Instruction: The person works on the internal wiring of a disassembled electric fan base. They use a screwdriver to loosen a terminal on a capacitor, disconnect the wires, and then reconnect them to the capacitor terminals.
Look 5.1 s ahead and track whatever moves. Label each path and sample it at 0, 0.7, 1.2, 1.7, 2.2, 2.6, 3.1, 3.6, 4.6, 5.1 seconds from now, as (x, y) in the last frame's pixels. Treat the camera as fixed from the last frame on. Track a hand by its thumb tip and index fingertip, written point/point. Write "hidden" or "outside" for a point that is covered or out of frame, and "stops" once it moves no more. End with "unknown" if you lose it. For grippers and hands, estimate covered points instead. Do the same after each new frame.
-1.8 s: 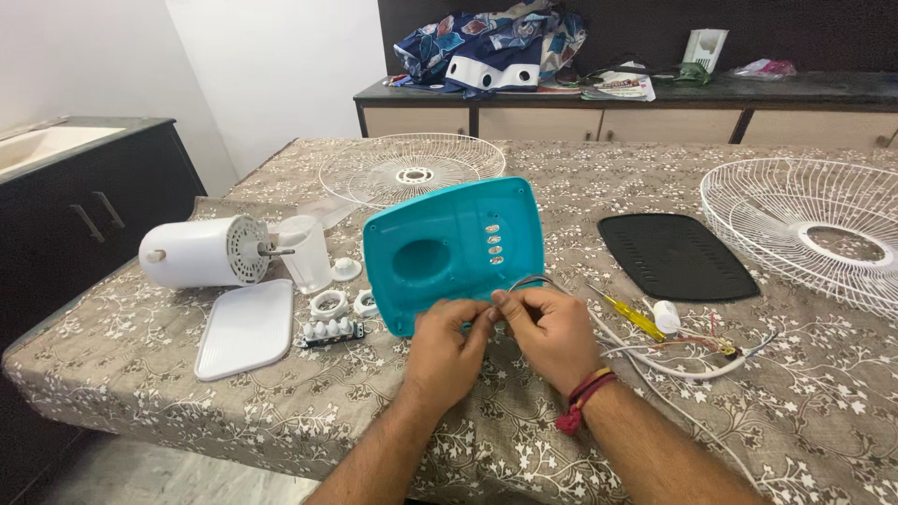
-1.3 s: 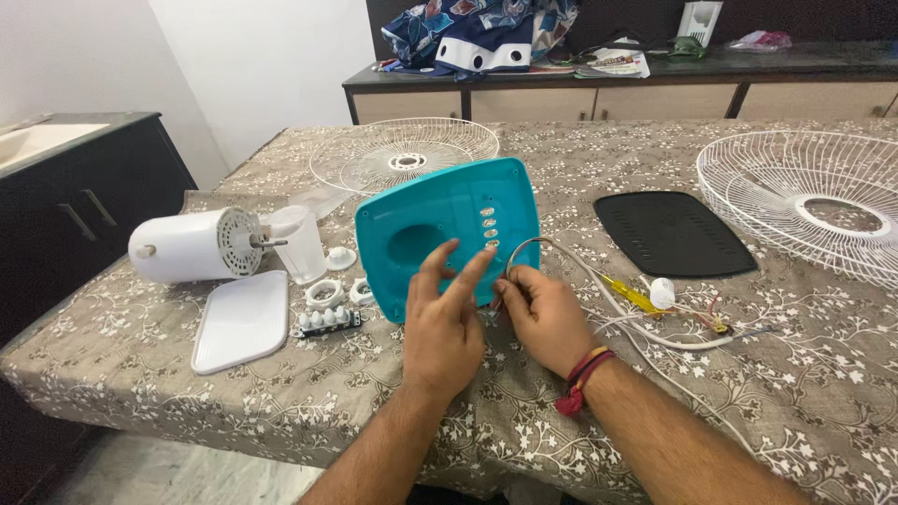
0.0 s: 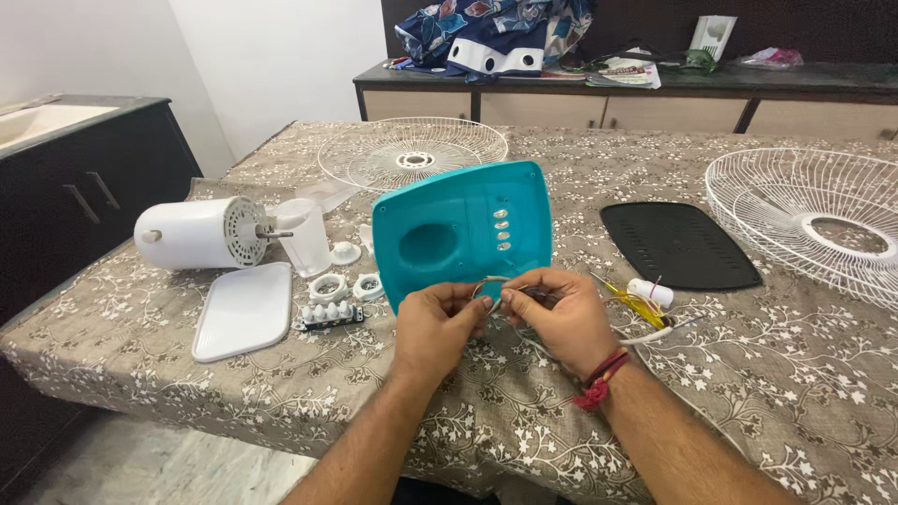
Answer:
white cable with wires and capacitor: (575, 311) (587, 328) (592, 329) (597, 333) (597, 335) (607, 347) (610, 354) (615, 352) (575, 315) (583, 321)
left hand: (488, 299)/(486, 293) (496, 310)/(490, 312) (485, 311)/(479, 306) (482, 315)/(489, 311) (480, 304)/(485, 297) (477, 301)/(484, 300) (474, 297)/(477, 307) (467, 286)/(473, 280) (413, 287)/(392, 257) (449, 302)/(445, 245)
right hand: (508, 300)/(504, 294) (496, 302)/(515, 302) (491, 314)/(492, 302) (501, 303)/(500, 293) (498, 316)/(496, 304) (498, 315)/(500, 307) (494, 304)/(493, 294) (505, 301)/(491, 290) (469, 262)/(461, 255) (458, 277)/(455, 271)

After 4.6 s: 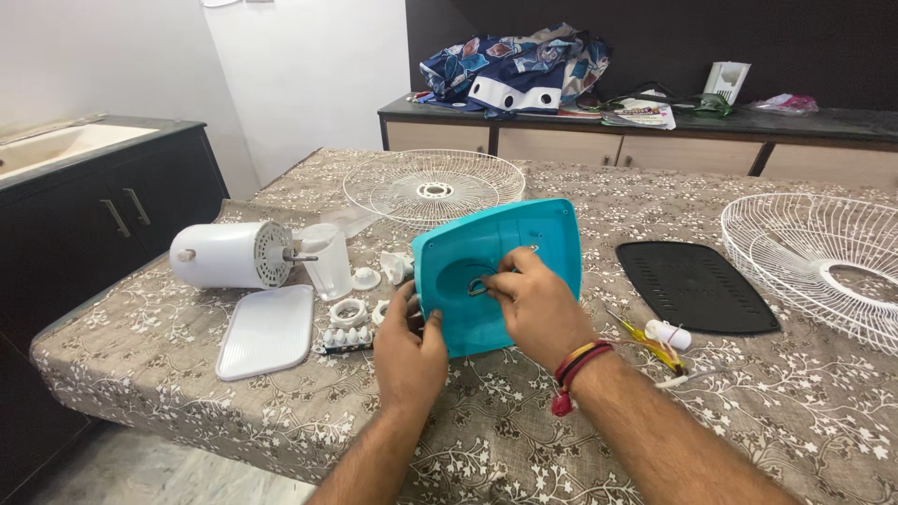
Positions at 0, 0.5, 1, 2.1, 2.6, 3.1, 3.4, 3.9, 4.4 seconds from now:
white cable with wires and capacitor: (596, 351) (605, 358) (564, 342) (562, 307) (579, 308) (573, 305) (570, 298) (581, 297) (584, 310)
left hand: (436, 314)/(416, 284) (472, 332)/(472, 276) (477, 335)/(481, 318) (473, 331)/(474, 306) (468, 330)/(471, 306) (493, 358)/(505, 336) (484, 347)/(493, 326) (464, 331)/(469, 311) (466, 331)/(474, 311)
right hand: (492, 293)/(484, 285) (481, 307)/(478, 300) (523, 354)/(522, 325) (591, 319)/(587, 306) (650, 304)/(650, 310) (565, 295)/(565, 305) (572, 318)/(566, 309) (680, 307)/(668, 291) (653, 298)/(690, 282)

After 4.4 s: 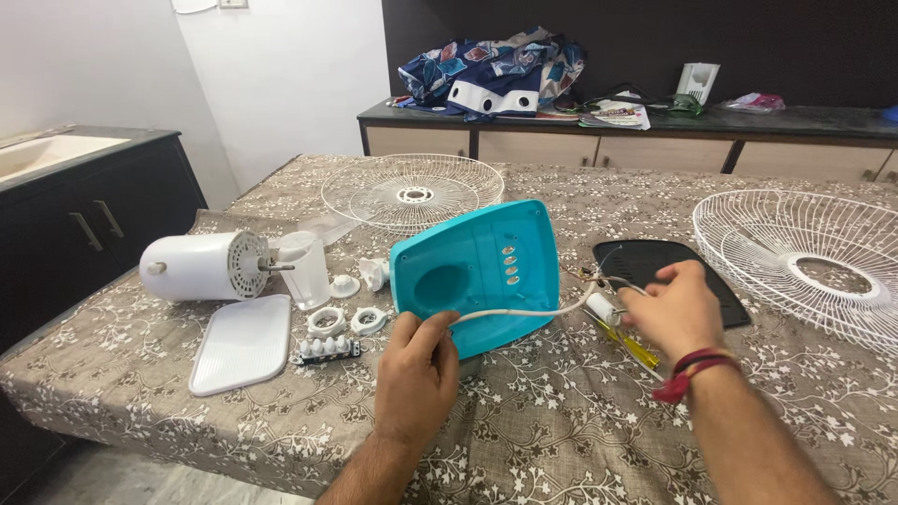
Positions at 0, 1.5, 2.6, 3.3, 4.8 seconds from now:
white cable with wires and capacitor: (561, 310) (562, 283) (530, 337) (499, 317) (499, 328)
left hand: (445, 335)/(452, 315) (459, 347)/(456, 302) (463, 317)/(468, 275) (420, 332)/(398, 283) (465, 334)/(460, 322)
right hand: (629, 297)/(664, 280) (614, 313)/(613, 304) (549, 356)/(550, 349) (488, 323)/(495, 319) (551, 351)/(546, 326)

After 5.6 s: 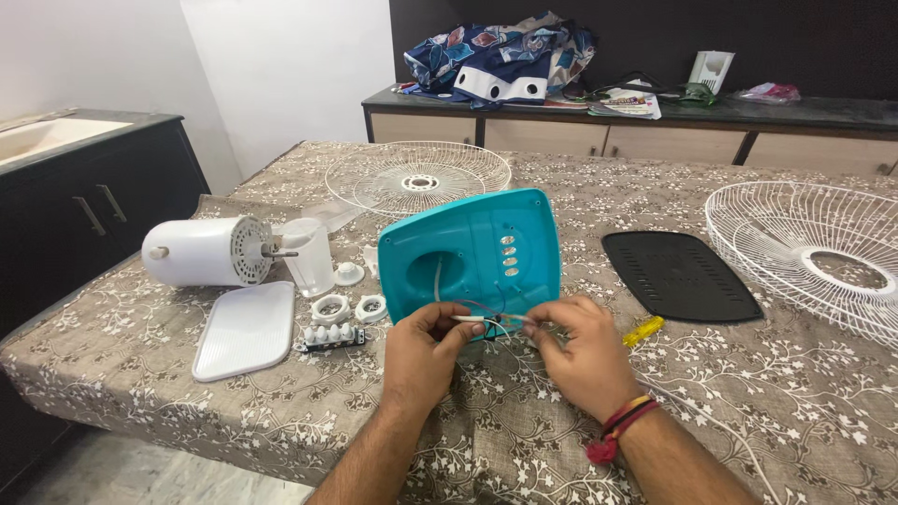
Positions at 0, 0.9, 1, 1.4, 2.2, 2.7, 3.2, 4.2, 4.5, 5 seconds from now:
white cable with wires and capacitor: (497, 323) (495, 312) (494, 310) (495, 311) (501, 324) (505, 332) (512, 338) stops
left hand: (475, 327)/(469, 318) (459, 311)/(459, 311) (455, 310)/(458, 309) (460, 309)/(459, 302) (465, 333)/(467, 309) (501, 333)/(469, 313) (500, 338)/(497, 331) (497, 328)/(502, 321) stops
right hand: (530, 331)/(530, 320) (573, 302)/(560, 296) (572, 306)/(558, 297) (539, 330)/(537, 327) (542, 321)/(543, 322) (556, 315)/(549, 299) (552, 318)/(546, 310) (534, 297)/(527, 292) (514, 315)/(506, 312) (513, 319)/(506, 317)

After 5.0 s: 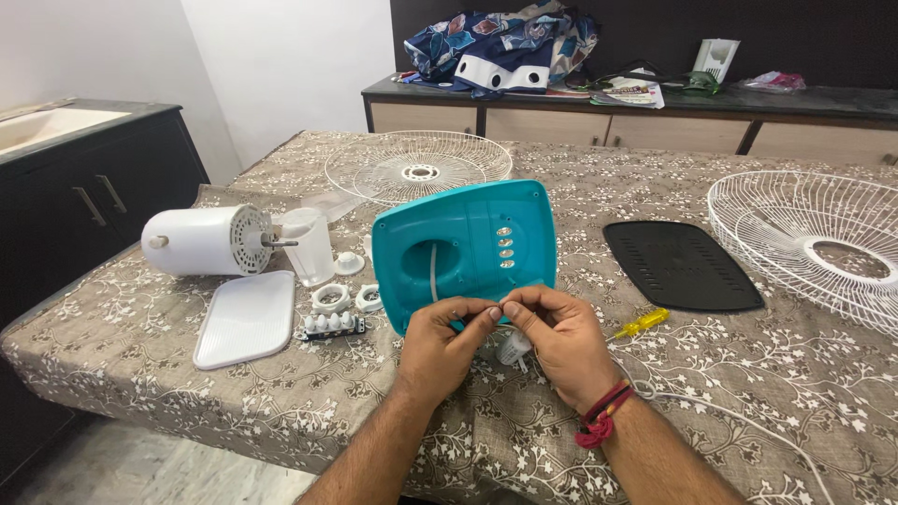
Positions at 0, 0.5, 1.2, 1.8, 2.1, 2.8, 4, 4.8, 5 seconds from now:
left hand: (495, 315)/(498, 310) (493, 316)/(495, 308) (499, 321)/(502, 309) (490, 314)/(492, 312) (493, 320)/(495, 315) (495, 322)/(492, 317) (486, 317)/(476, 289) (463, 299)/(467, 303) (462, 298)/(466, 302)
right hand: (511, 308)/(503, 306) (505, 316)/(500, 307) (510, 312)/(507, 318) (507, 323)/(502, 308) (506, 322)/(501, 311) (509, 318)/(505, 319) (518, 308)/(520, 302) (568, 285)/(552, 295) (545, 300)/(548, 303)

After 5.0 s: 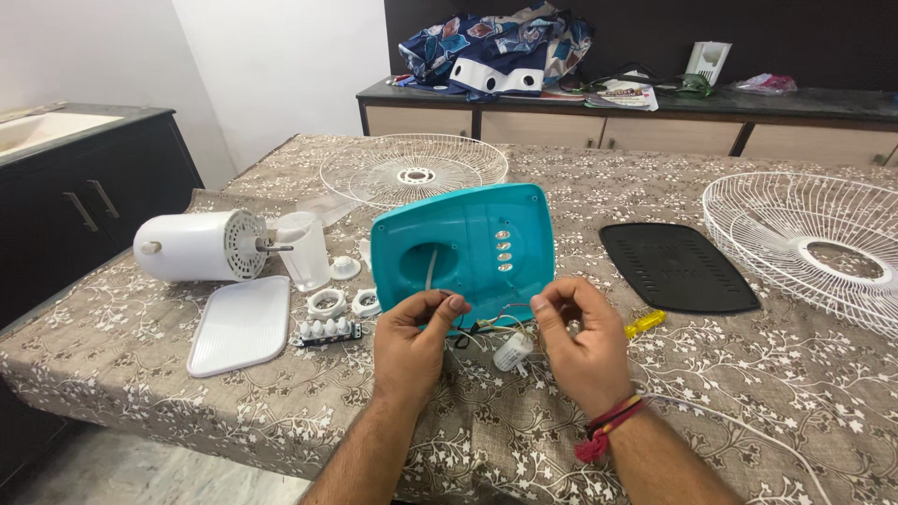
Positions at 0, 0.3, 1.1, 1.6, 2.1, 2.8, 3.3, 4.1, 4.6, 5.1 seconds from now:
left hand: (458, 299)/(462, 303) (461, 300)/(466, 302) (481, 314)/(486, 306) (472, 308)/(480, 300) (486, 324)/(492, 313) (489, 322)/(487, 315) (494, 324)/(493, 307) (495, 328)/(492, 318) (498, 326)/(495, 312) (500, 332)/(496, 325)
right hand: (540, 300)/(543, 303) (480, 364)/(492, 346) (521, 319)/(520, 309) (481, 343)/(490, 328) (506, 313)/(510, 311) stops

